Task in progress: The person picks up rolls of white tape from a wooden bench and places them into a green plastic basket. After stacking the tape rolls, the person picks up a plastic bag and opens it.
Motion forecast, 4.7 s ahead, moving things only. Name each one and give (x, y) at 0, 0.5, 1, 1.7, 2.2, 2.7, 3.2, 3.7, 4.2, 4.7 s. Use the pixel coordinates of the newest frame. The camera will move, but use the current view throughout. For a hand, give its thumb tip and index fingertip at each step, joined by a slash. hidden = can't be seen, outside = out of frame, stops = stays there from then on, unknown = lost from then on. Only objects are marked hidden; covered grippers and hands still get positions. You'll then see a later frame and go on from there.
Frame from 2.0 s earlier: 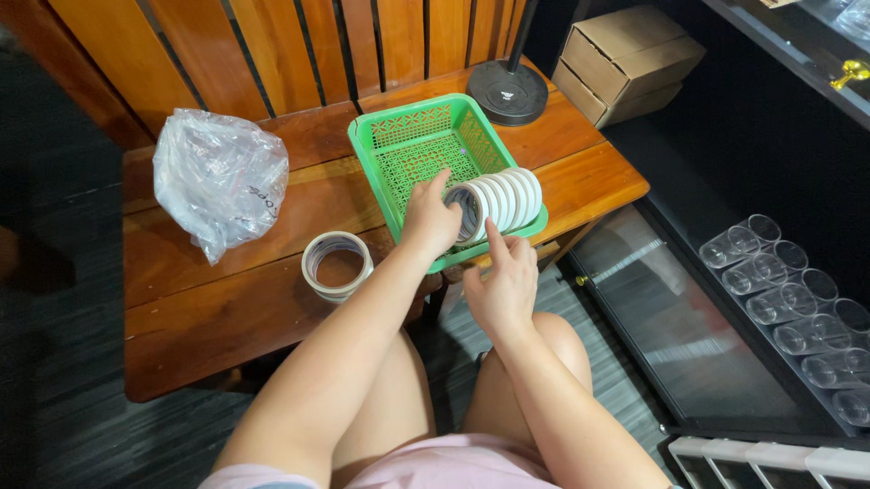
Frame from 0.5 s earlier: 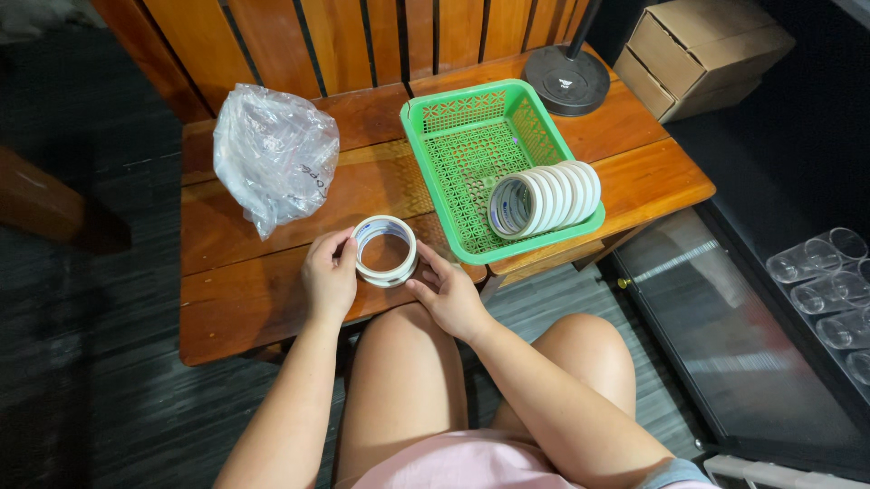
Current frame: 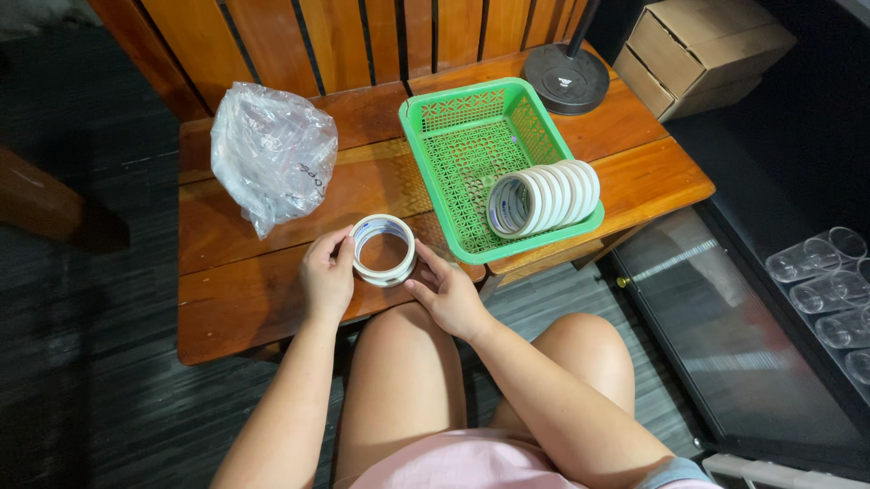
white tape roll: (382, 246) (383, 246) (383, 246) (375, 244) (460, 198) (502, 193) (503, 201) (504, 205) stops
left hand: (350, 238)/(350, 227) (352, 240)/(350, 227) (352, 242)/(348, 228) (340, 240)/(335, 221) (428, 187)/(426, 169) (476, 172)/(483, 163) (480, 178)/(491, 173) (485, 183)/(494, 179) (489, 191)/(495, 177) (491, 186)/(491, 163)
right hand: (405, 283)/(415, 239) (405, 288)/(416, 239) (408, 289)/(417, 241) (398, 301)/(411, 241) (493, 265)/(498, 209) (533, 266)/(530, 213) (532, 273)/(527, 221) (529, 274)/(527, 221) (529, 272)/(529, 220) (521, 267)/(530, 218)

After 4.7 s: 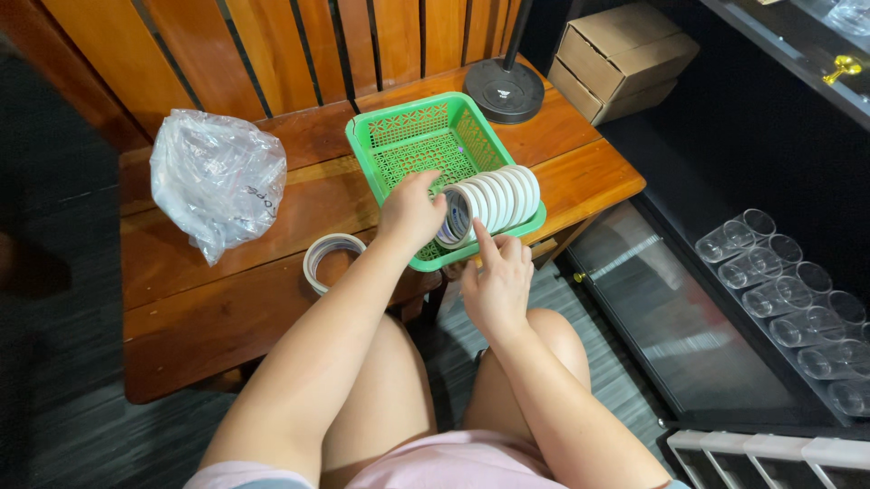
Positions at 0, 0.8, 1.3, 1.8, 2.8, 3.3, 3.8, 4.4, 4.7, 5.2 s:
white tape roll: (336, 262) (336, 262) (334, 265) (336, 264) (334, 260) (341, 236) (431, 207) (441, 209) (445, 219) (445, 221)
left hand: (439, 196)/(438, 174) (293, 268)/(292, 255) (306, 270)/(302, 253) (307, 272)/(303, 252) (308, 272)/(300, 253) (320, 246)/(304, 218) (399, 209)/(403, 189) (418, 203)/(422, 190) (424, 209)/(427, 202) (428, 211)/(429, 198)
right hand: (474, 270)/(477, 223) (370, 302)/(377, 260) (366, 303)/(370, 260) (368, 303)/(371, 261) (365, 302)/(373, 262) (377, 293)/(384, 241) (455, 266)/(470, 218) (467, 278)/(467, 227) stops

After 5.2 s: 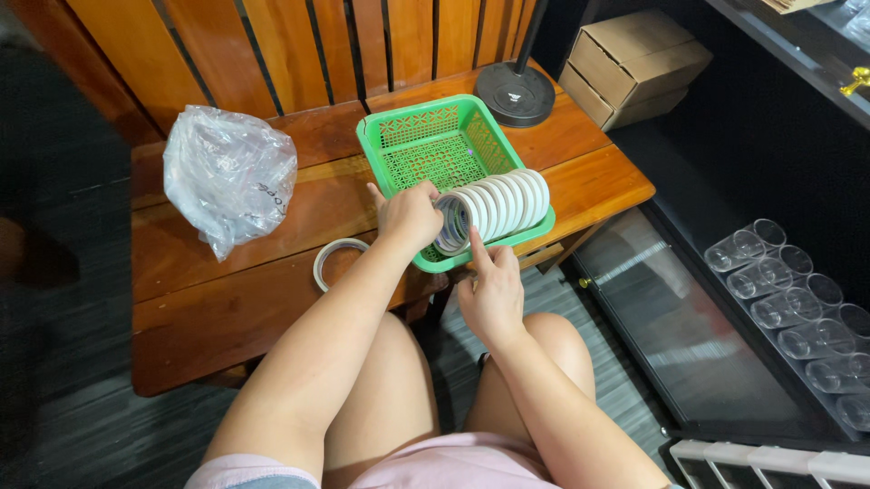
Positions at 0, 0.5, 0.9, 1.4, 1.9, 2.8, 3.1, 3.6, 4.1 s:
white tape roll: (344, 268) (344, 268) (344, 268) (344, 268) (345, 269) (345, 269) (346, 269) (346, 269) (375, 239)
left hand: (436, 212)/(437, 200) (407, 203)/(408, 178) (313, 247)/(309, 234) (309, 266)/(307, 252) (320, 271)/(312, 250) (320, 272)/(316, 254) (321, 272)/(318, 254) (324, 271)/(319, 255) (344, 243)/(342, 222)
right hand: (471, 284)/(473, 230) (465, 277)/(475, 226) (393, 316)/(384, 278) (385, 304)/(391, 269) (383, 302)/(388, 270) (377, 311)/(386, 270) (377, 313)/(385, 270) (372, 307)/(379, 269) (399, 301)/(412, 240)

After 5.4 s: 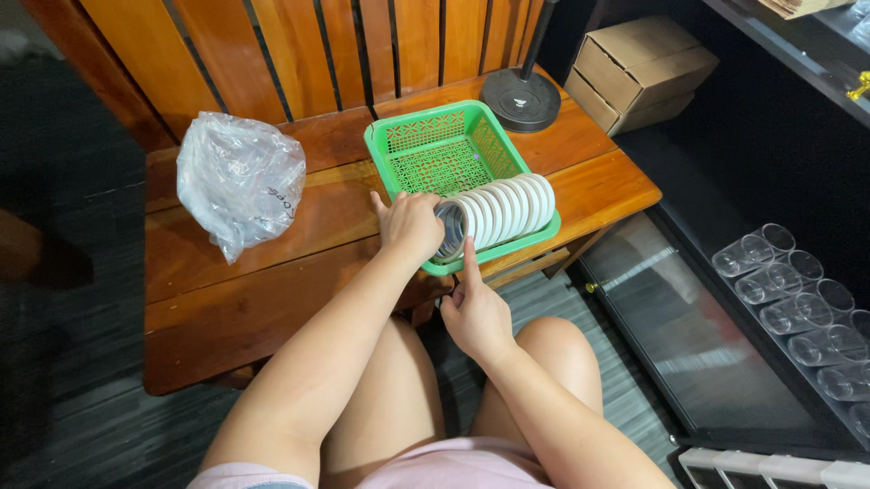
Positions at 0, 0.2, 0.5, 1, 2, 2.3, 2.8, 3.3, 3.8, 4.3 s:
white tape roll: (468, 221) (468, 221) (468, 221) (468, 221) (509, 231) (540, 215) (555, 190) stops
white tape roll: (458, 225) (458, 225) (458, 225) (458, 225) (504, 238) (538, 224) (557, 198) (562, 193) stops
white tape roll: (447, 230) (449, 230) (449, 229) (448, 229) (499, 246) (536, 233) (559, 208) (566, 202) stops
green plastic basket: (458, 183) (458, 183) (458, 183) (459, 185) (473, 202) (491, 195) (504, 186) (510, 187) stops
clear plastic bag: (241, 181) (241, 181) (241, 181) (241, 181) (241, 181) (241, 181) (241, 181) (241, 181) (241, 181) (259, 188)
left hand: (435, 221)/(440, 204) (435, 222)/(440, 205) (433, 219)/(439, 201) (407, 216)/(382, 188) (376, 194)/(350, 182) (389, 208)/(382, 193) (430, 242)/(409, 219) (447, 259)/(419, 231) (278, 242)/(275, 240) (263, 192)/(226, 192)
right hand: (448, 303)/(473, 240) (448, 304)/(473, 241) (448, 299)/(473, 240) (466, 261)/(484, 267) (531, 274)/(544, 261) (579, 251)/(587, 240) (607, 207)/(615, 209) (623, 199)/(626, 202) (644, 218)/(662, 213) (474, 232)/(480, 230)

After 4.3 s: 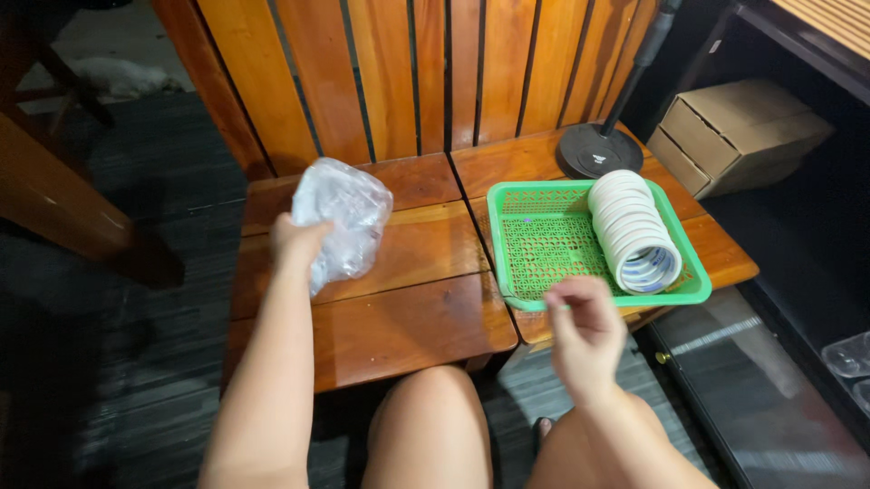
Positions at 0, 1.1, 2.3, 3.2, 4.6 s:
clear plastic bag: (339, 221) (375, 296) (397, 248) (412, 240) (394, 209)
left hand: (342, 226)/(310, 223) (325, 275)/(320, 283) (390, 190)/(388, 190) (386, 195)/(388, 193) (332, 145)/(340, 151)
right hand: (548, 292)/(555, 291) (411, 320)/(433, 267) (396, 297)/(441, 244) (418, 312)/(427, 272) (418, 254)/(430, 257)

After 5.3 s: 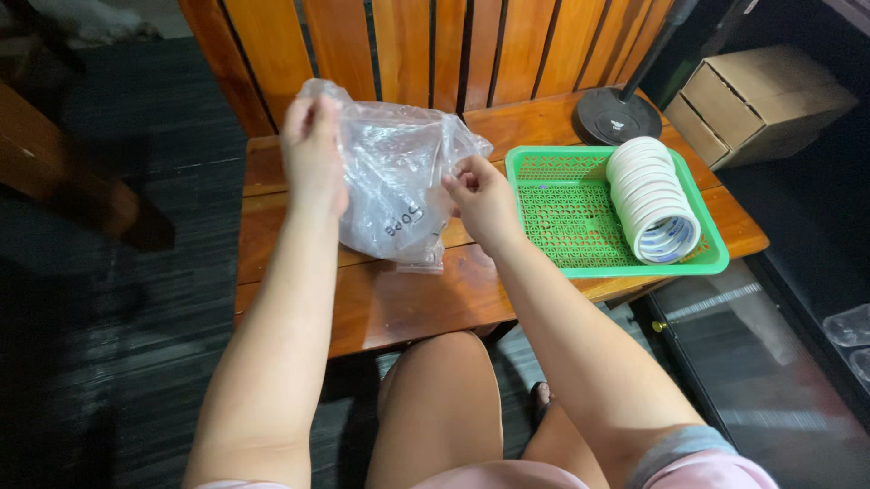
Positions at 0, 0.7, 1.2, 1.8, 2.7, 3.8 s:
clear plastic bag: (397, 177) (416, 158) (410, 150) (414, 137) (383, 221) (405, 302)
pile of small clear zip bags: hidden hidden hidden hidden (395, 192) (377, 211)
left hand: (324, 93)/(339, 102) (353, 69)/(356, 77) (318, 64)/(332, 73) (318, 47)/(338, 55) (273, 207)/(301, 185) (431, 345)/(361, 274)
right hand: (445, 178)/(456, 184) (465, 166)/(478, 171) (472, 152)/(481, 158) (421, 240)/(457, 210) (444, 264)/(460, 227) (443, 328)/(430, 330)

